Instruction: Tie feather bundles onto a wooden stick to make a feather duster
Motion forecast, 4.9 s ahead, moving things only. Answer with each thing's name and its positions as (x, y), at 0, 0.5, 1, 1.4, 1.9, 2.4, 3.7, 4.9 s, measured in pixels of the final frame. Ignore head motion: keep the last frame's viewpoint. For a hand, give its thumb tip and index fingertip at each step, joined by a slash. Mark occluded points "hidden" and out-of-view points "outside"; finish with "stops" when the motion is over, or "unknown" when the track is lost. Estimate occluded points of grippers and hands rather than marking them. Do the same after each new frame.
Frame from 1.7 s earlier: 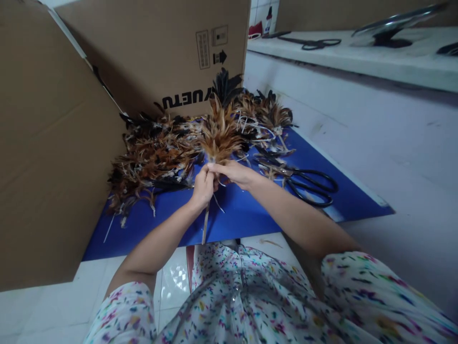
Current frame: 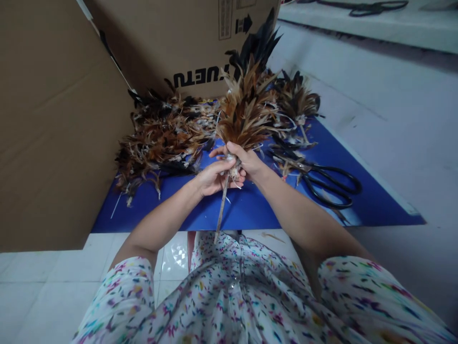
feather duster on wooden stick: (244, 117) (242, 115) (228, 126) (233, 132) (231, 130) (235, 125) (245, 127) (237, 127)
small brown feather bundle: hidden hidden hidden (183, 151) (184, 148) (229, 144) (235, 150) hidden
left hand: (236, 160)/(243, 169) (242, 163)/(232, 171) (237, 161)/(227, 166) (235, 173)/(229, 171) (236, 170)/(229, 171) (239, 165)/(231, 171) (241, 157)/(237, 170) (240, 155)/(230, 168)
right hand: (226, 140)/(216, 157) (226, 144)/(217, 160) (239, 128)/(242, 121) (193, 158)/(187, 163) (191, 154)/(188, 156) (233, 144)/(232, 144) (242, 163)/(234, 167) (241, 156)/(248, 170)

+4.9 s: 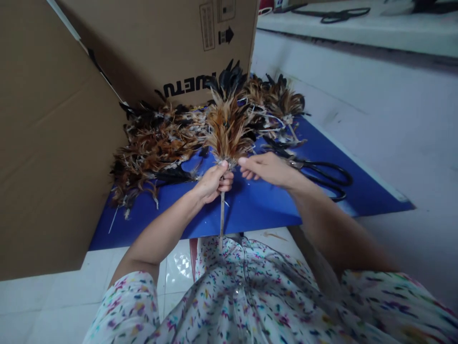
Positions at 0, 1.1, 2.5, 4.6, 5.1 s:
feather duster on wooden stick: (228, 132) (238, 126) (240, 125) (218, 134) (224, 133)
small brown feather bundle: hidden hidden hidden (131, 196) (241, 139)
left hand: (234, 159)/(225, 172) (227, 162)/(237, 170) (226, 160)/(239, 171) (220, 156)/(219, 171) (228, 160)/(232, 170)
right hand: (234, 160)/(243, 172) (220, 153)/(217, 161) (225, 156)/(218, 166) (148, 204)/(152, 205) (227, 151)/(232, 153)

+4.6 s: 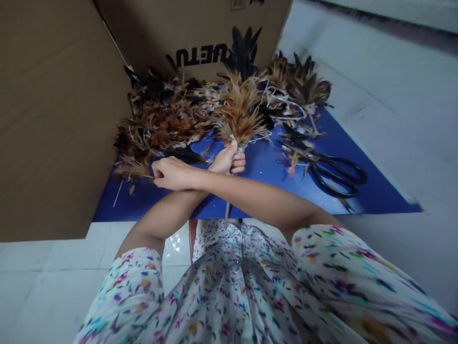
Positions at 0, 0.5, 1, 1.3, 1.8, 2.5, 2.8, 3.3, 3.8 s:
feather duster on wooden stick: (239, 113) (247, 112) (250, 116) (250, 115) (254, 112) (246, 102) (250, 106) (254, 110) (256, 107)
small brown feather bundle: (140, 170) (272, 118) (247, 135) (246, 134) (248, 132) hidden hidden hidden hidden
left hand: (236, 138)/(233, 154) (246, 143)/(249, 154) (248, 146)/(250, 159) (246, 143)/(243, 158) (252, 143)/(246, 160) (246, 134)/(239, 152) (247, 139)/(241, 154) (250, 142)/(250, 154) (252, 140)/(247, 153)
right hand: (156, 181)/(161, 182) (255, 130)/(255, 135) (243, 147)/(248, 152) (242, 147)/(249, 150) (246, 145)/(255, 151) (251, 132)/(253, 148) (244, 143)/(249, 148) (243, 141)/(250, 148) (244, 141)/(253, 147)

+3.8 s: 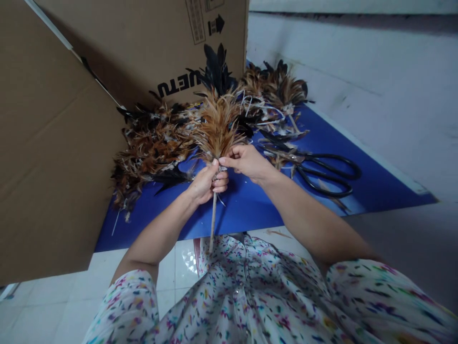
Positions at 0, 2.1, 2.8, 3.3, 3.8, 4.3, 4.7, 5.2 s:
red rubber band: hidden hidden (210, 174) (217, 171) (220, 176) (218, 169) (216, 166) (212, 164)
left hand: (222, 157)/(222, 169) (221, 157)/(211, 170) (229, 164)/(218, 175) (230, 166)/(218, 176) (235, 180)/(219, 178) (229, 171)/(220, 174) (225, 167)/(216, 174) (221, 164)/(214, 175)

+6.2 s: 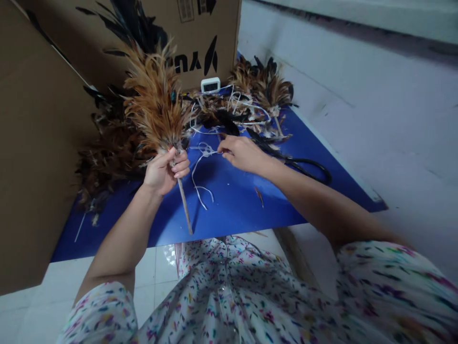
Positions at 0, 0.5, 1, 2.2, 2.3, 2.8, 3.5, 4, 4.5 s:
feather duster on wooden stick: (159, 107) (157, 111) (156, 113) (153, 115) (153, 115) (155, 117) (149, 124) (143, 123) (131, 121)
red rubber band: (169, 150) (169, 149) (168, 149) (170, 151) (169, 150) (168, 150) (166, 151) (165, 149) (158, 148)
white plastic string: (205, 153) (198, 162) (203, 151) (198, 149) (194, 159) (178, 179) (188, 170) (188, 178) (193, 174)
left hand: (179, 146)/(176, 155) (177, 146)/(174, 154) (177, 145)/(171, 156) (180, 146)/(174, 157) (179, 145)/(175, 156) (181, 148)/(183, 157) (174, 145)/(170, 154) (173, 143)/(172, 153) (162, 139)/(166, 153)
right hand: (225, 154)/(218, 155) (201, 148)/(200, 143) (210, 137)/(210, 137) (188, 114)/(200, 115) (180, 127)/(192, 127) (159, 157)/(172, 154) (188, 150)/(197, 150) (173, 160)/(184, 158) (174, 161)/(183, 160)

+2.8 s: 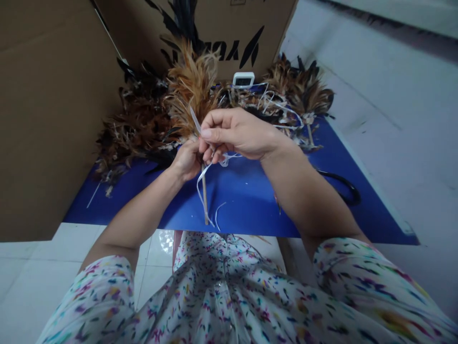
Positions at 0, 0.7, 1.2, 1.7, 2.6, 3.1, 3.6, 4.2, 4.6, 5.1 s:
feather duster on wooden stick: (192, 96) (184, 102) (177, 100) (166, 96) (184, 96) (174, 91) (158, 65) outside (238, 81) (251, 114)
red rubber band: (196, 134) (193, 134) (192, 133) (185, 130) (195, 135) (187, 130) (178, 119) (197, 105) (230, 133) hidden
white plastic string: (215, 162) (230, 153) (224, 163) (223, 162) (227, 145) (231, 121) (234, 121) (278, 142) (275, 150) (261, 169)
left hand: (210, 134)/(210, 143) (201, 130)/(197, 138) (201, 128)/(198, 138) (191, 121)/(191, 136) (207, 129)/(197, 144) (199, 127)/(192, 139) (192, 113)/(183, 131) (219, 99)/(201, 121) (247, 137)/(227, 144) (253, 156)/(245, 160)
right hand: (195, 136)/(206, 136) (227, 134)/(233, 138) (207, 142)/(217, 144) (209, 144)/(216, 146) (227, 107)/(238, 111) (345, 27)/(349, 52) (326, 45)/(337, 59) (385, 72)/(367, 90) (309, 117)/(307, 123) (251, 158)/(247, 162)

